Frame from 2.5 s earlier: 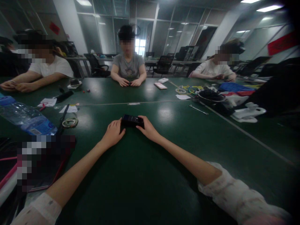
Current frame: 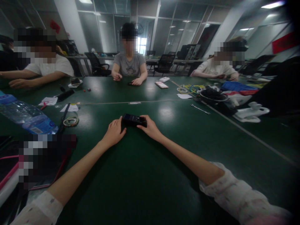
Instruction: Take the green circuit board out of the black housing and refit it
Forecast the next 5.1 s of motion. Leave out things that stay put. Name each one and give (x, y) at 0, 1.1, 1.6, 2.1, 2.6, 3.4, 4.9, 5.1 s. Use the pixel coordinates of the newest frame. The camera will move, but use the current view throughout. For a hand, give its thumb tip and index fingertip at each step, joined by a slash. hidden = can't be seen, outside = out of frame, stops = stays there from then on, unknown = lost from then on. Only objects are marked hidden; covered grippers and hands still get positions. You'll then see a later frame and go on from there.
black plastic housing: (135, 121) (146, 115) (143, 111) (136, 117) (134, 121) stops
right hand: (138, 126)/(140, 117) (147, 120)/(153, 112) (146, 118)/(150, 110) (140, 123)/(141, 113) (138, 127)/(138, 117) stops

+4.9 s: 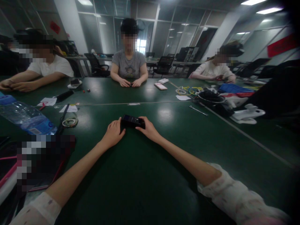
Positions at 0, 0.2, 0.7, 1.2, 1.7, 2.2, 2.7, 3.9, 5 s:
black plastic housing: (134, 122) (134, 122) (144, 114) (142, 117) (140, 113) (134, 120) stops
right hand: (137, 128)/(138, 119) (137, 127)/(139, 118) (146, 120)/(150, 112) (146, 122)/(148, 112) (144, 120)/(147, 111) (138, 126)/(137, 115) (138, 128)/(138, 116) stops

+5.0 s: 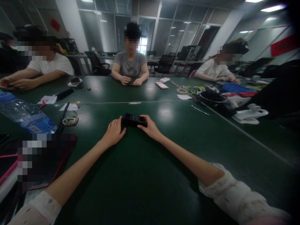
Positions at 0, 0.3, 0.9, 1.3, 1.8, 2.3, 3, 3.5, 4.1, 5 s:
black plastic housing: (135, 121) (136, 121) (135, 121) (135, 121) (135, 121) (138, 115) (145, 116) (144, 116) (139, 114) (134, 121)
right hand: (139, 126)/(140, 117) (139, 127)/(140, 117) (139, 127)/(140, 117) (139, 127)/(140, 117) (138, 127)/(140, 117) (140, 122)/(144, 113) (147, 121)/(151, 113) (147, 121)/(151, 114) (142, 121)/(145, 111) (138, 128)/(139, 118)

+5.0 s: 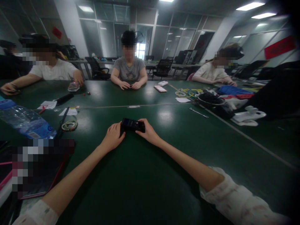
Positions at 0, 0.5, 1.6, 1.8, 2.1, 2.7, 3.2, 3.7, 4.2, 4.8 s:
black plastic housing: (133, 125) (133, 125) (132, 125) (133, 125) (133, 126) (133, 125) (133, 125) (137, 119) (145, 118) (142, 120)
right hand: (138, 132)/(138, 122) (137, 132)/(139, 122) (135, 137)/(129, 128) (136, 132)/(136, 118) (136, 132)/(137, 120) (136, 132)/(137, 121) (137, 132)/(138, 122) (141, 125)/(144, 116) (147, 123)/(150, 116) (145, 125)/(148, 116)

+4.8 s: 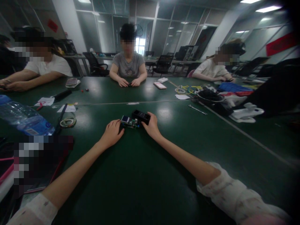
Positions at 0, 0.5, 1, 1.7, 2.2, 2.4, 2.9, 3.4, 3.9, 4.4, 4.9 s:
black plastic housing: (141, 116) (141, 117) (141, 117) (141, 112) (137, 115) (135, 116) (134, 119) (132, 122) stops
right hand: (144, 122)/(147, 113) (144, 122)/(147, 113) (144, 122)/(147, 113) (143, 119)/(149, 110) (140, 122)/(143, 112) (139, 123)/(141, 113) (137, 125)/(139, 114) (136, 129)/(136, 119) stops

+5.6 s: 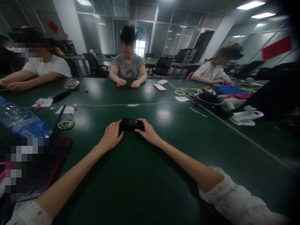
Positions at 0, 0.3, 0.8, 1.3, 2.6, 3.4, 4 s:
black plastic housing: (133, 124) (132, 125) (132, 125) (132, 125) (132, 125) (133, 125) (143, 115)
right hand: (136, 130)/(137, 121) (137, 130)/(137, 120) (137, 130)/(137, 120) (136, 130)/(137, 120) (136, 131)/(137, 119) (136, 131)/(137, 121) (144, 121)/(150, 114)

